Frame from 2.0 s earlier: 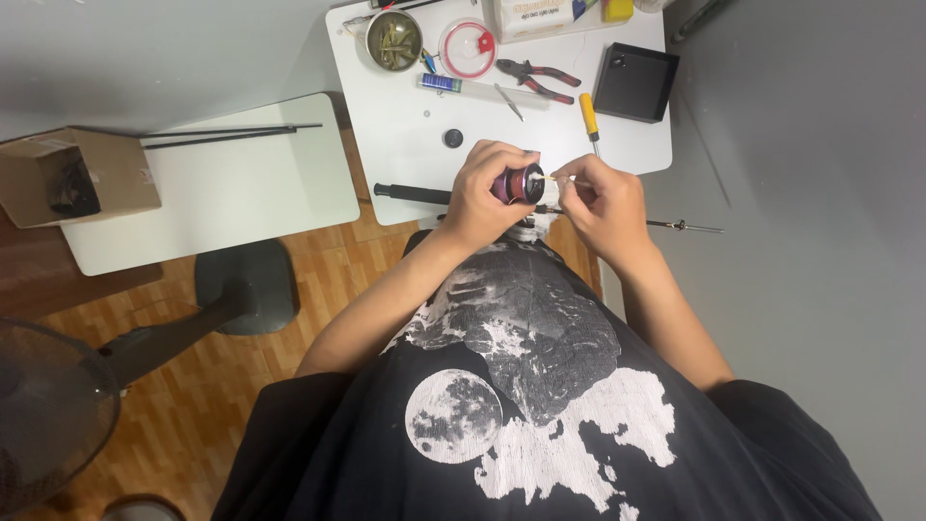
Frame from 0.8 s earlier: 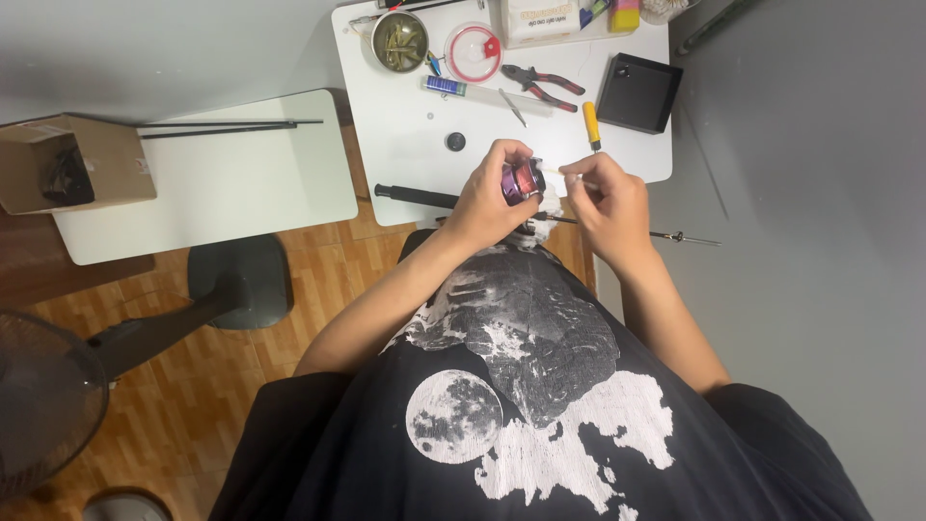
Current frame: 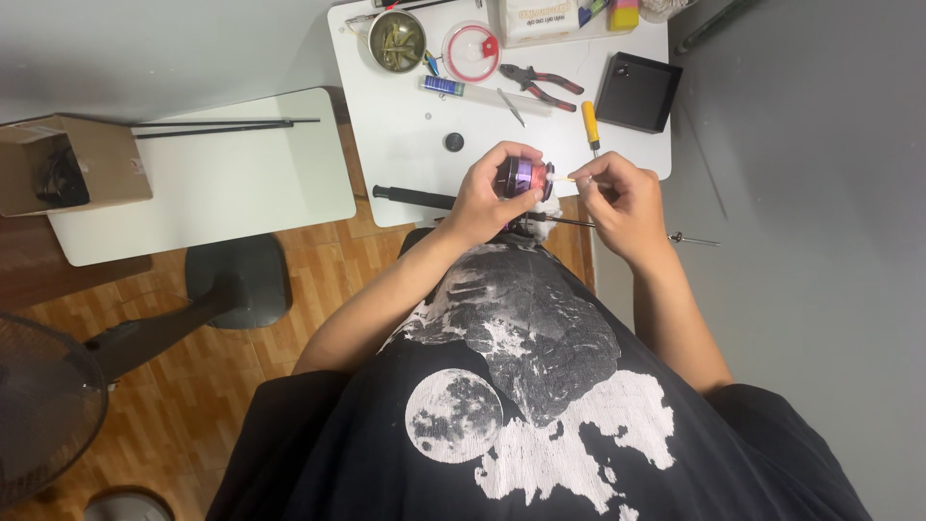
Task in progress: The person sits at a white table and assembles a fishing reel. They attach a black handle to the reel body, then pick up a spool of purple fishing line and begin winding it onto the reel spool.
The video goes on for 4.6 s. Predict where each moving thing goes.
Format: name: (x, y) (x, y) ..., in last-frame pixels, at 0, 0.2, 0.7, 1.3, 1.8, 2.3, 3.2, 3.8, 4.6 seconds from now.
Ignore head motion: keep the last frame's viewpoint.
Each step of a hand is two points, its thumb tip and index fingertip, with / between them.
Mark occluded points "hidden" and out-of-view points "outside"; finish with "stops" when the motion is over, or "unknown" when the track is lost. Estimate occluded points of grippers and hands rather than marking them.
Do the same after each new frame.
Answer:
white cotton swab: (566, 178) (570, 171) (570, 190) (564, 179) (569, 171) (559, 172) (563, 171) (547, 176) (550, 176)
right hand: (585, 178)/(581, 180) (586, 172)/(584, 174) (583, 187)/(575, 187) (583, 178)/(581, 180) (589, 173)/(586, 174) (578, 175)/(573, 174) (582, 177)/(577, 172) (564, 190)/(563, 183) (564, 188)/(564, 179)

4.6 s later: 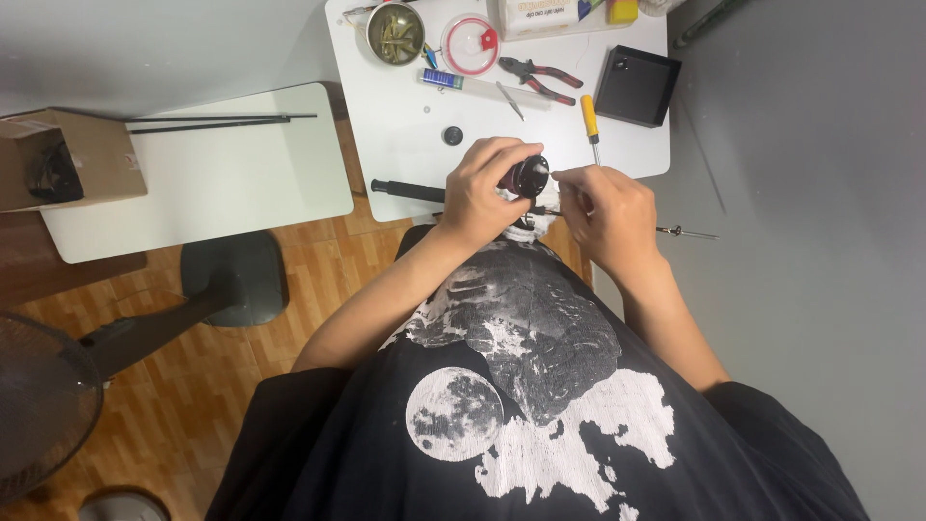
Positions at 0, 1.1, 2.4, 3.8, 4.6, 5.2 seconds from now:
left hand: (528, 191)/(537, 147) (528, 188)/(537, 147) (544, 203)/(549, 158) stops
right hand: (564, 185)/(565, 177) (561, 196)/(559, 188) (550, 192)/(551, 184) (568, 192)/(566, 183) (561, 197)/(564, 190) (554, 202)/(556, 194)

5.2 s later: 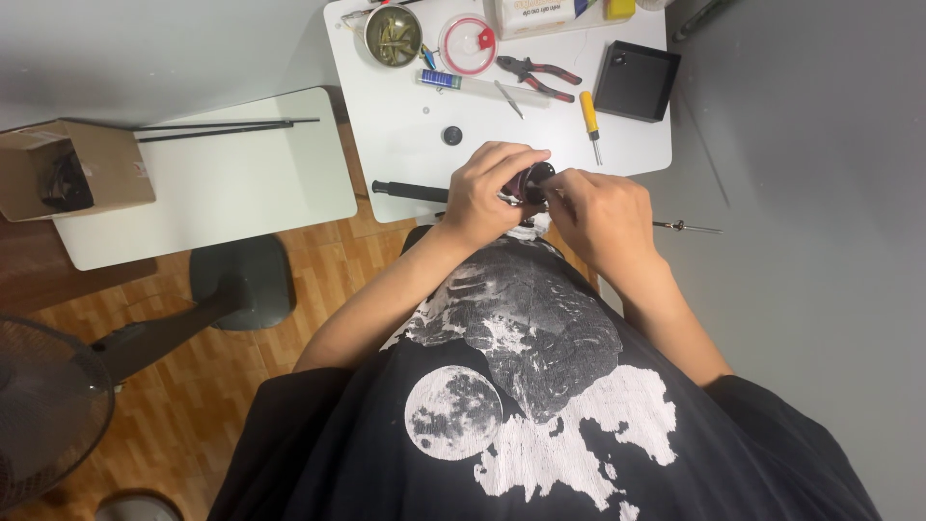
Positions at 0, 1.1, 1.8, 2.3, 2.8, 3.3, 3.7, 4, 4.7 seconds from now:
white cotton swab: (540, 185) hidden (537, 177) (535, 178) (533, 181) (535, 180) (565, 184) (585, 165) (554, 182)
right hand: (552, 197)/(554, 189) (547, 187)/(550, 181) (553, 185)/(555, 178) (549, 187)/(551, 177) (551, 190)/(548, 181) (549, 189)/(550, 179) (567, 177)/(574, 171) (587, 167)/(590, 166) (537, 188)/(557, 188)

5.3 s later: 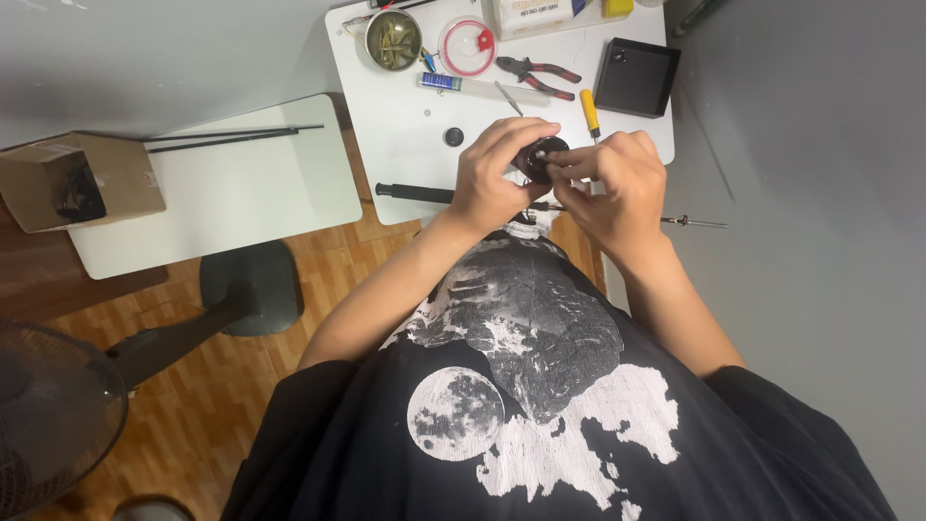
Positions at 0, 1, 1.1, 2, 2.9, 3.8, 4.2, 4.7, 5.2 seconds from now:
purple reel spool with orange line: (541, 159) (542, 171) stops
white cotton swab: (556, 159) hidden hidden hidden hidden (568, 178) (548, 180) (546, 190) (547, 194)
left hand: (556, 177)/(553, 128) (557, 190)/(561, 139) (557, 188)/(559, 139) (555, 191)/(556, 140) (558, 193)/(561, 145) (559, 186)/(546, 142) (561, 185)/(550, 145) stops
right hand: (555, 170)/(573, 174) (550, 189)/(569, 185) (551, 187)/(567, 185) (552, 189)/(569, 190) (557, 176)/(570, 178) (572, 181)/(601, 193) (557, 193)/(567, 195) (555, 198)/(560, 197) (554, 204)/(567, 200)

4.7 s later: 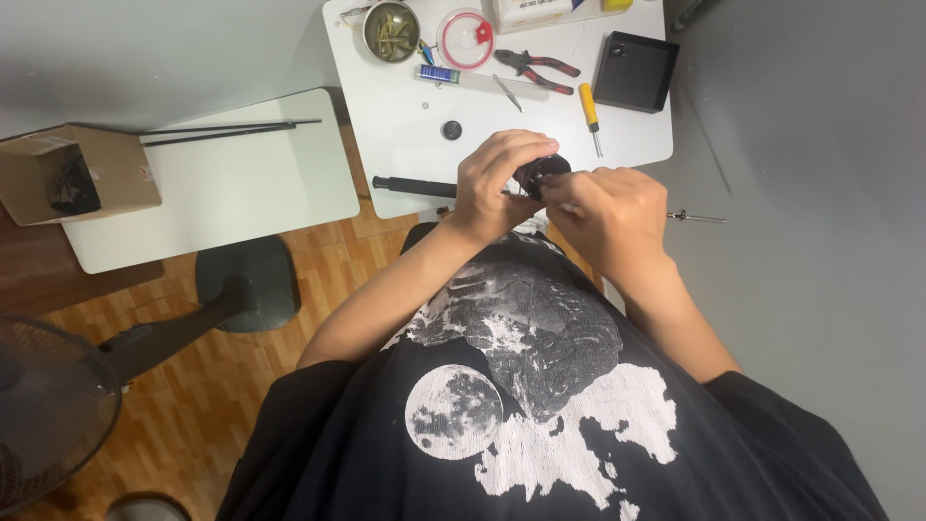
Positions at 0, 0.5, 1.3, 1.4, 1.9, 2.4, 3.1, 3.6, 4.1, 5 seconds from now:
white cotton swab: (544, 187) (545, 190) (561, 195) (572, 182) (635, 165) hidden hidden hidden (670, 109) (559, 178)
right hand: (554, 195)/(558, 193) (552, 201)/(565, 197) (572, 199)/(585, 195) (582, 183)/(601, 190) (669, 156)/(681, 139) (552, 184)/(555, 179) (552, 181)/(561, 179) (564, 178)/(568, 172) (656, 99)/(656, 114) (559, 182)/(566, 168)

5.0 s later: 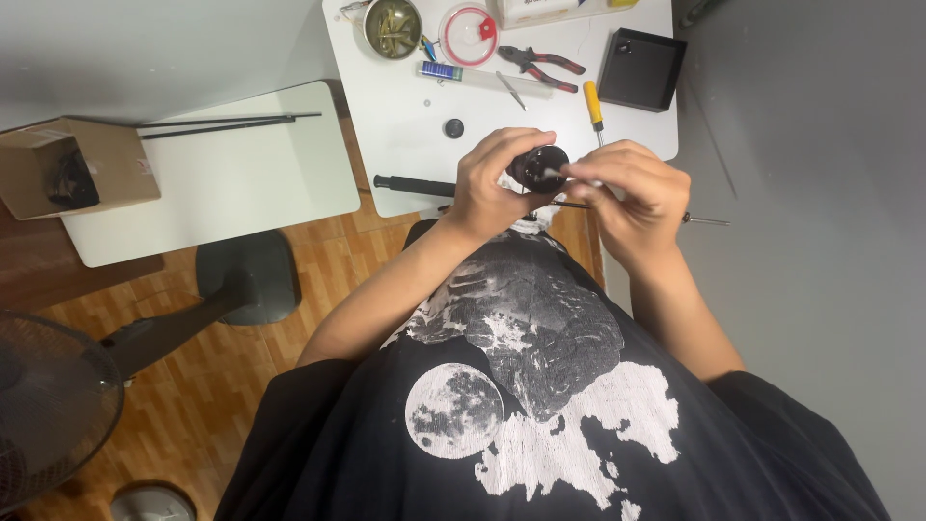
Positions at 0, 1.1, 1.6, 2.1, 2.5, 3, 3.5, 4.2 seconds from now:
purple reel spool with orange line: (540, 168) (539, 171) (538, 172) (537, 173) (534, 168) (537, 168) (536, 166) (520, 162)
white cotton swab: (564, 177) (559, 184) hidden hidden hidden hidden (558, 155) (565, 158)
left hand: (564, 184)/(549, 136) (562, 185)/(549, 139) (561, 182)/(552, 138) (560, 190)/(554, 139) (555, 186)/(547, 134) (554, 188)/(547, 135) (554, 180)/(545, 132) (536, 177)/(528, 128)
right hand: (564, 181)/(572, 167) (552, 180)/(552, 170) (560, 162)/(557, 164) (557, 163)/(551, 165) (553, 167)/(550, 172) (554, 175)/(553, 172) (576, 151)/(575, 149) (578, 148)/(580, 147)

